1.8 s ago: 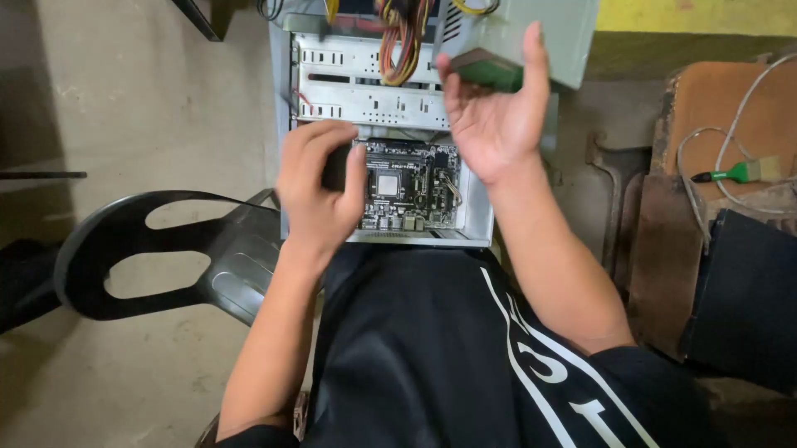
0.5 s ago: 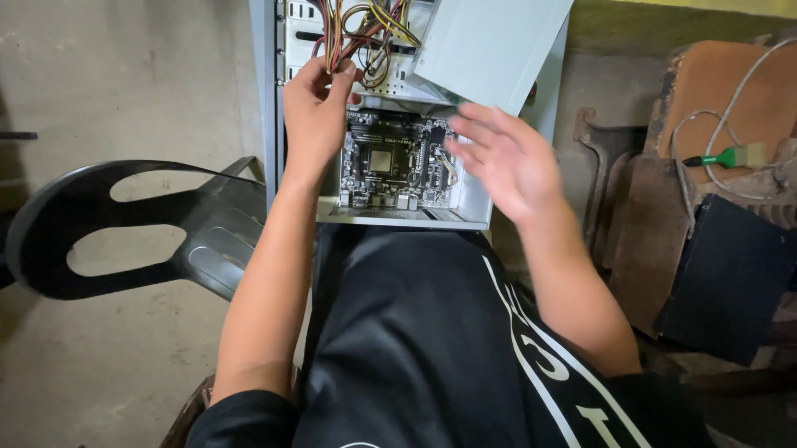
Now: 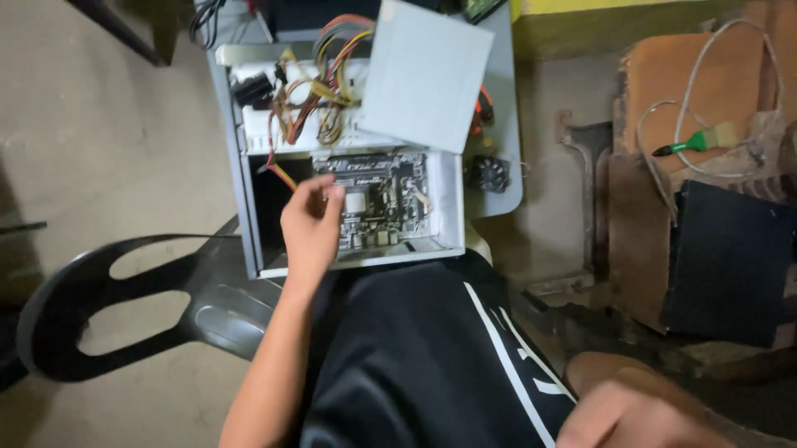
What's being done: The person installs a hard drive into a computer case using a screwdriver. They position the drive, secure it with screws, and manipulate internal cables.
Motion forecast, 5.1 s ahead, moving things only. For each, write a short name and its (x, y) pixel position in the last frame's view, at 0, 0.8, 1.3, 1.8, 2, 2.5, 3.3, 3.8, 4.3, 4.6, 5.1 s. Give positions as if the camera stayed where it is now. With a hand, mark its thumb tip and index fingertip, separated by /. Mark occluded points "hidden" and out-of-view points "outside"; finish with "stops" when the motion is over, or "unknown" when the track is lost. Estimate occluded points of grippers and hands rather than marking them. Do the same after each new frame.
left hand: (338, 192)/(333, 179) (383, 30)/(385, 38) (377, 36)/(374, 43) (374, 44)/(374, 40) (374, 39)/(378, 46) (374, 42)/(386, 39) (377, 27)/(383, 32) (373, 26)/(374, 29) (392, 14)/(380, 38) (382, 30)/(385, 37) (384, 33)/(377, 36)

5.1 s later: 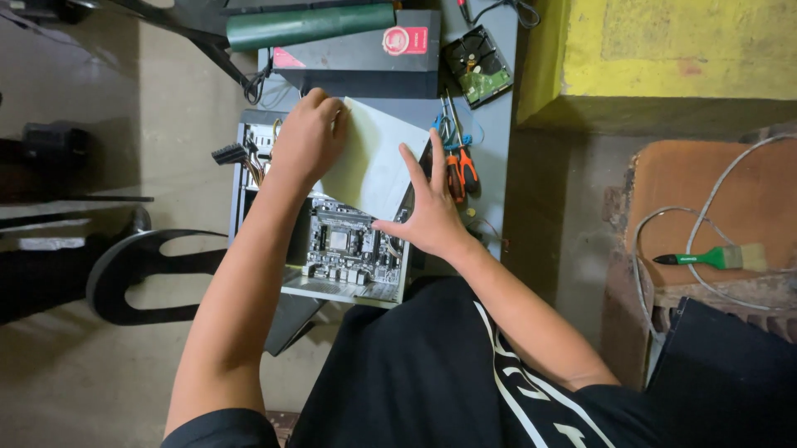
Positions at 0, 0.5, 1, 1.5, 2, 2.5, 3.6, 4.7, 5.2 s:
grey metal power supply box: (376, 158) (378, 159) (387, 158) (393, 160) (403, 156) (372, 164) (368, 157) (350, 160) (361, 154)
long flathead screwdriver with ribbed orange handle: (451, 161) (451, 161) (451, 161) (451, 161) (451, 161) (451, 161) (451, 161) (445, 163) (464, 211)
left hand: (339, 115)/(335, 116) (340, 113)/(340, 116) (347, 121)/(355, 116) (387, 87)/(390, 98) (403, 71)/(408, 83) (353, 108)/(352, 105) (342, 98)/(342, 96) (323, 199)/(294, 173) (395, 161)/(315, 114)
right hand: (374, 226)/(400, 144) (374, 225)/(399, 145) (377, 228)/(402, 151) (370, 233)/(393, 158) (374, 229)/(391, 159) (358, 241)/(390, 160) (443, 181)/(451, 165) (434, 185)/(449, 171) (466, 223)/(475, 203)

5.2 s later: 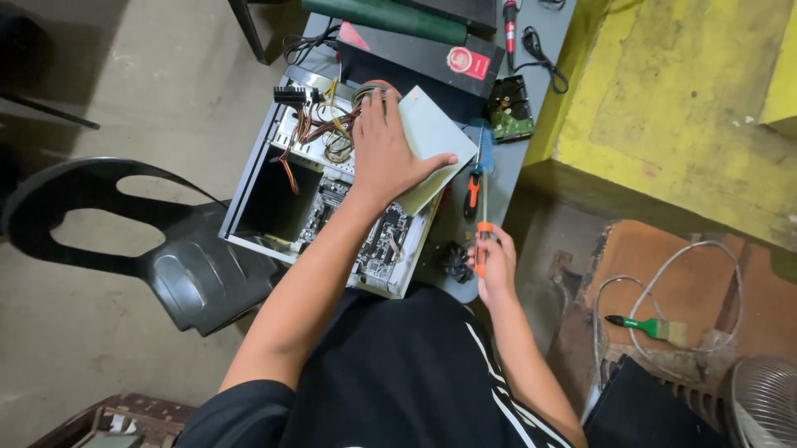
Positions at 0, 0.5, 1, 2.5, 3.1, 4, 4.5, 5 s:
long flathead screwdriver with ribbed orange handle: (484, 230) (489, 222) (483, 203) (463, 175) (465, 171) (458, 175) (462, 168) (462, 170)
left hand: (459, 163)/(390, 94) (425, 146)/(397, 99) (425, 141)/(414, 96) (434, 124)/(412, 93) stops
right hand: (480, 242)/(489, 226) (487, 237)/(492, 210) (484, 220)/(485, 192) (465, 192)/(467, 161) (459, 196)/(456, 164) stops

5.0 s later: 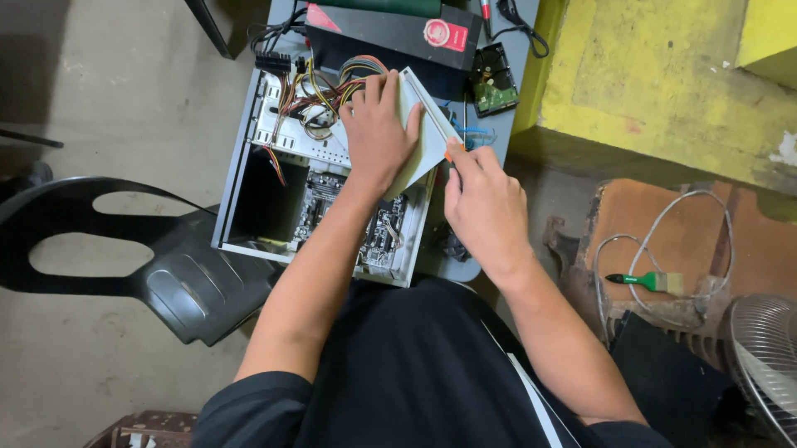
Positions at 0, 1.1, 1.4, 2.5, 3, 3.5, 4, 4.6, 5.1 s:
long flathead screwdriver with ribbed orange handle: (453, 148) (516, 206) (528, 208) (528, 214) (494, 198) (474, 132) (467, 131) (494, 149) (499, 207)
left hand: (420, 104)/(394, 74) (402, 81)/(401, 87) (409, 71)/(397, 82) (397, 62)/(393, 71) (378, 51)/(372, 69) (402, 78)/(399, 77) (401, 80)/(395, 78) (405, 77)/(395, 78) (416, 98)/(403, 85)
right hand: (454, 174)/(449, 144) (517, 221)/(522, 196) (527, 223)/(533, 199) (525, 229)/(535, 205) (495, 214)/(501, 184) (465, 149)/(484, 120) (458, 152)/(474, 121) (488, 157)/(501, 142) (490, 212)/(506, 203)

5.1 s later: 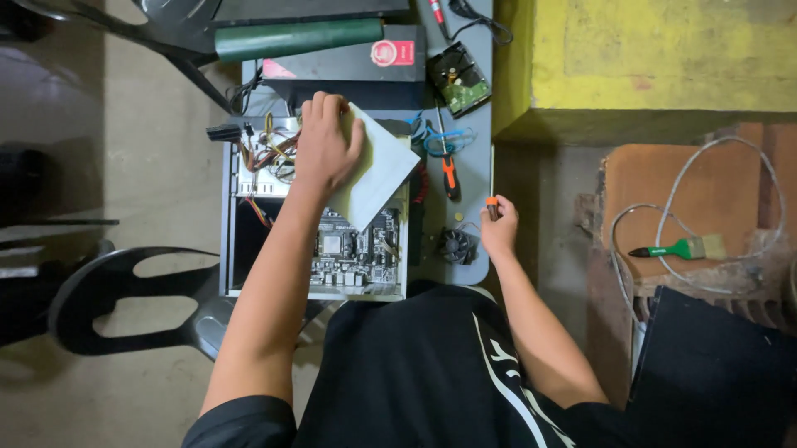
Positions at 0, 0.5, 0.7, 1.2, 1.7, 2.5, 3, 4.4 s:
long flathead screwdriver with ribbed orange handle: (492, 203) (472, 190) (466, 192) (463, 182) (461, 190) stops
left hand: (361, 123)/(346, 115) (352, 108)/(344, 112) (353, 108)/(344, 115) (353, 106)/(344, 113) (355, 111)/(341, 109) (344, 115)/(339, 113) (339, 113)/(335, 113) (331, 114)/(329, 113)
right hand: (483, 210)/(498, 197) (463, 199)/(474, 185) (457, 202)/(468, 188) (444, 197)/(455, 178) (450, 207)/(458, 184) stops

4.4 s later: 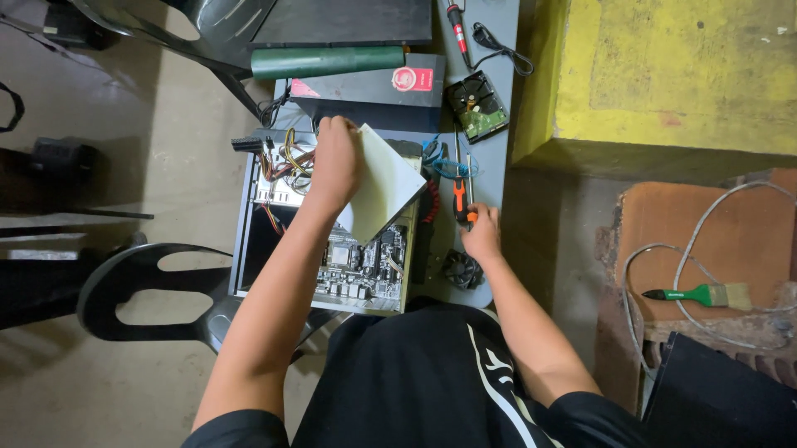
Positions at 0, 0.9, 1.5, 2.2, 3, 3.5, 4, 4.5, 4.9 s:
screwdriver with smooth black and orange handle: (460, 200) (460, 200) (460, 200) (460, 200) (456, 246) (365, 278) (343, 265) (323, 264) (313, 253)
left hand: (349, 134)/(348, 133) (331, 125)/(338, 128) (253, 88)/(241, 58) (267, 203)/(273, 199) (304, 237)/(308, 236) (356, 245)/(342, 229) stops
right hand: (461, 230)/(469, 210) (461, 231)/(469, 209) (475, 225)/(478, 208) (453, 214)/(467, 204) (450, 250)/(461, 239) (343, 294)/(392, 253) (323, 278)/(364, 238) (296, 259)/(342, 244) (288, 266)/(323, 227)

